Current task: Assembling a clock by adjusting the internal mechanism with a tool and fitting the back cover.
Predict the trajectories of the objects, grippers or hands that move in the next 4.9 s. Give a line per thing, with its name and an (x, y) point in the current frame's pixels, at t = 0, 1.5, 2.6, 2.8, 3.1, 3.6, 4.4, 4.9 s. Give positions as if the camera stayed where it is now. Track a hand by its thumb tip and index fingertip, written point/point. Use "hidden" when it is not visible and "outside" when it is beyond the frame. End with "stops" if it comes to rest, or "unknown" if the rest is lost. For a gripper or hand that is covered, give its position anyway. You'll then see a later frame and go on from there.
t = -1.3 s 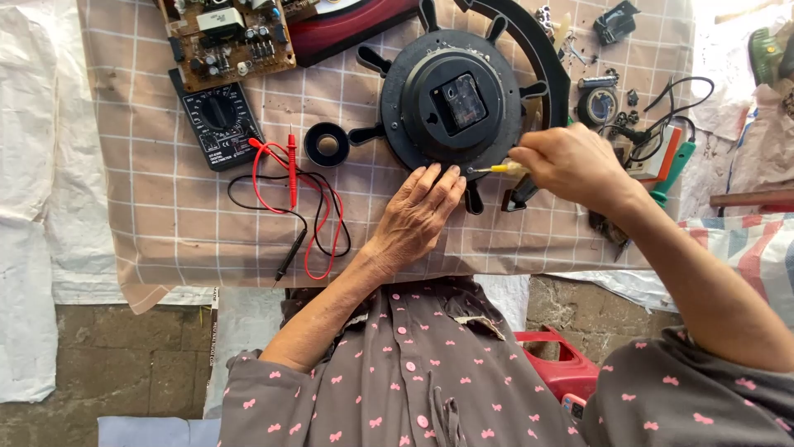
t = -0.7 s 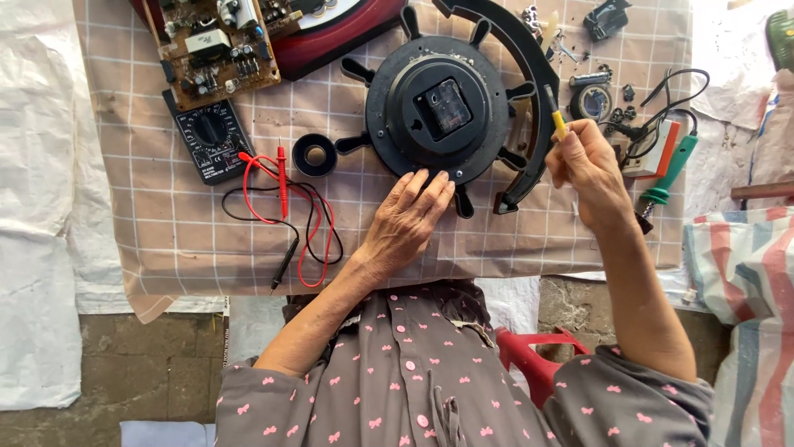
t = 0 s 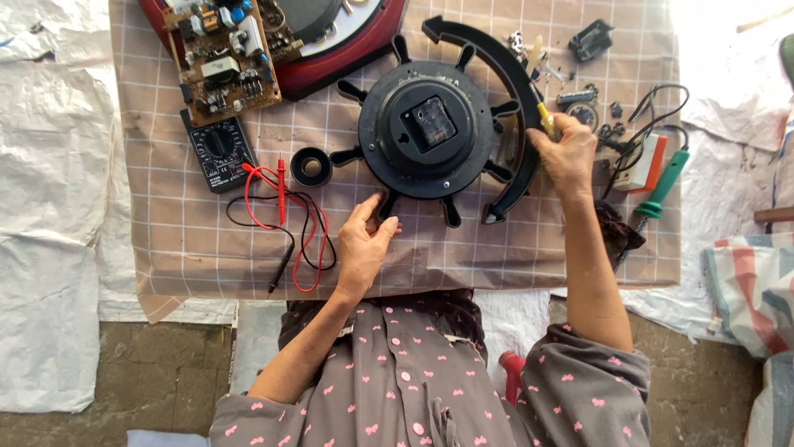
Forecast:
black anchor ship-wheel clock: (427, 127) (292, 149) (395, 132) (358, 132) (279, 142) (253, 158) (394, 122) (396, 121)
yellow-handled screwdriver: (545, 115) (433, 212) (454, 244) (440, 238) (398, 235) (370, 260) (422, 256) (467, 243)
left hand: (393, 219)/(383, 193) (197, 199)/(201, 189) (296, 107)/(308, 100) (255, 127)/(260, 116) (183, 170)/(183, 160) (151, 180)/(158, 177) (314, 72)/(320, 68) (324, 86)/(317, 59)
right hand: (528, 131)/(540, 119) (408, 225)/(422, 206) (432, 250)/(455, 245) (416, 247)/(440, 237) (378, 249)/(402, 234) (354, 267)/(380, 247) (411, 264)/(418, 251) (451, 256)/(445, 254)

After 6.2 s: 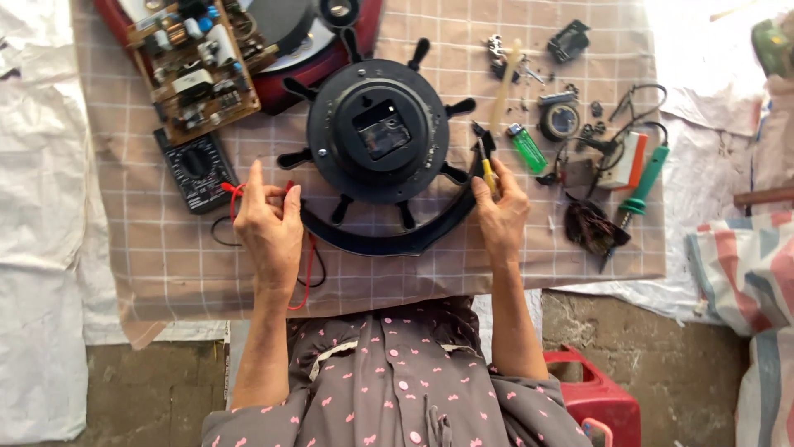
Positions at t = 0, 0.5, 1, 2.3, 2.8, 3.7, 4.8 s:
black anchor ship-wheel clock: (378, 132) (379, 132) (379, 132) (379, 132) (379, 132) (379, 132) (330, 148)
yellow-handled screwdriver: (488, 171) (518, 188) (614, 147) (578, 116) (513, 154) (520, 140) (482, 222)
left hand: (297, 187)/(261, 164) (331, 233)/(310, 215) (326, 232)/(314, 211) (320, 229)/(317, 211) (321, 229)/(319, 210) (305, 224)/(266, 199) (204, 224)/(204, 199)
right hand: (477, 175)/(495, 156) (509, 195)/(511, 189) (591, 145)/(611, 145) (552, 130)/(586, 101) (486, 164)/(498, 155) (504, 140)/(491, 150) (470, 225)/(455, 242)

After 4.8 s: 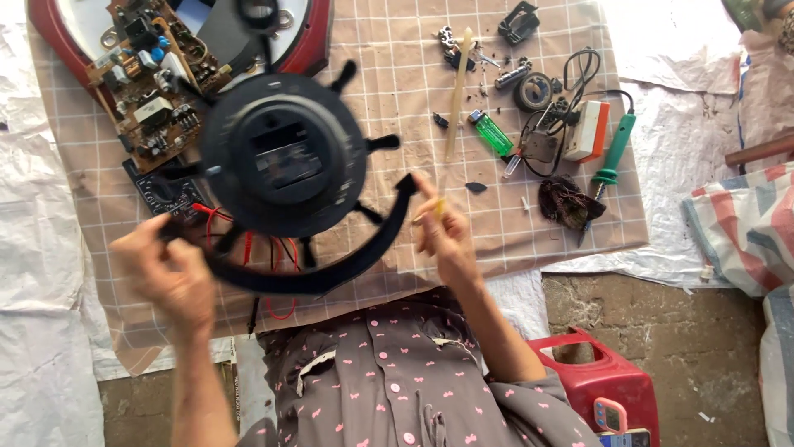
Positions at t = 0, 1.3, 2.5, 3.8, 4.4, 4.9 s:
black anchor ship-wheel clock: (284, 155) (351, 125) stops
yellow-handled screwdriver: (439, 209) (480, 195) (471, 80) (478, 60) (483, 74) (533, 99)
small black clock mechanism part: (458, 60) (458, 60) (458, 60) (467, 73) (467, 84) (472, 92)
left hand: (168, 244)/(163, 219) (240, 169)/(237, 142) (271, 240)/(264, 223) (273, 238)/(271, 225) stops
right hand: (427, 213)/(416, 232) (467, 195)/(455, 210) (458, 102)/(467, 103) (470, 80)/(488, 77) (465, 92)/(484, 83) (518, 98)/(519, 95)

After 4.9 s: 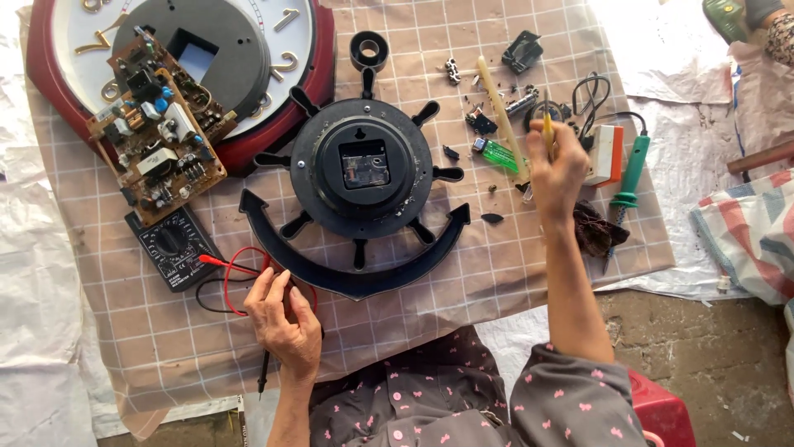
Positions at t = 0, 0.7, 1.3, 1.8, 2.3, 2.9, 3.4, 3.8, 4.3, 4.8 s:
yellow-handled screwdriver: (548, 130) (545, 162) (543, 164) (537, 166) (543, 159) (545, 159) (543, 161) (543, 161) (549, 158) (745, 196)
left hand: (287, 287)/(284, 274) (288, 293)/(283, 278) (286, 293)/(282, 278) (290, 296)/(286, 280) (289, 291)/(285, 274) (289, 291)/(284, 271) (288, 290)/(286, 269) (286, 292)/(284, 270) (286, 295)/(276, 275) (105, 361)/(84, 348)
right hand: (533, 129)/(533, 126) (534, 161)/(532, 157) (531, 162)/(530, 159) (527, 165)/(527, 163) (532, 160)/(529, 159) (530, 160)/(527, 159) (530, 160)/(526, 159) (530, 162)/(526, 161) (535, 157)/(532, 159) (718, 190)/(708, 195)

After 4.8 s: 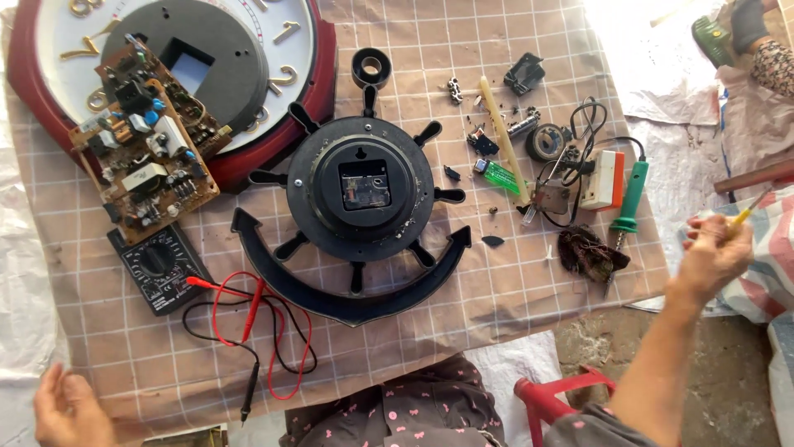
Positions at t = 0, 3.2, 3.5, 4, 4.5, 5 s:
yellow-handled screwdriver: (739, 220) hidden (597, 165) (462, 125) (488, 148) (526, 172)
left hand: (77, 380)/(54, 365) (320, 225)/(293, 166) (385, 226)/(361, 148) (382, 215)/(352, 147) (383, 217)/(355, 160) (381, 221)/(353, 135)
right hand: (713, 213)/(704, 217) (757, 314)/(741, 312) (593, 200)/(623, 167) (488, 154)/(478, 128) (517, 177)/(512, 154) (541, 196)/(543, 181)

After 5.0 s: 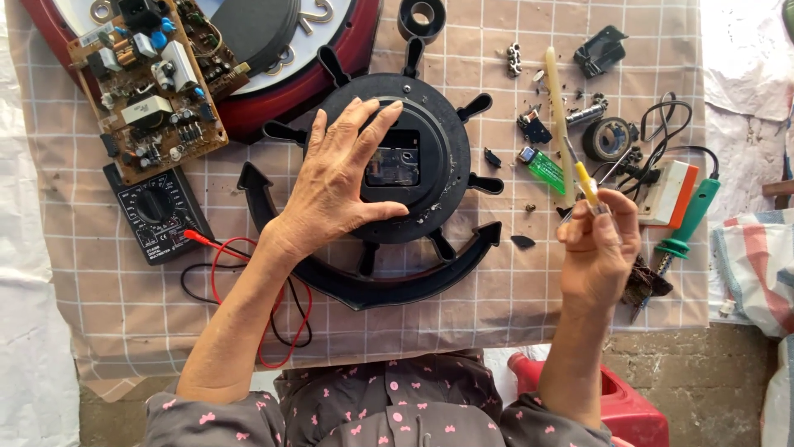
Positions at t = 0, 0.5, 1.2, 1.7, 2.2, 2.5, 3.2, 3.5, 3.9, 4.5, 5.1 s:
yellow-handled screwdriver: (586, 183) (583, 187) (555, 207) (470, 224) (461, 232) (472, 218) (465, 235) (445, 241) (452, 227) (452, 235) (523, 233)
right hand: (597, 215)/(603, 197) (596, 217)/(598, 197) (583, 236)/(576, 220) (502, 240)/(492, 228) (491, 250)/(483, 235) (494, 246)/(491, 225) (485, 268)/(468, 249) (471, 274)/(456, 257) (460, 266)/(460, 245) (465, 265)/(465, 247) (532, 260)/(538, 246)

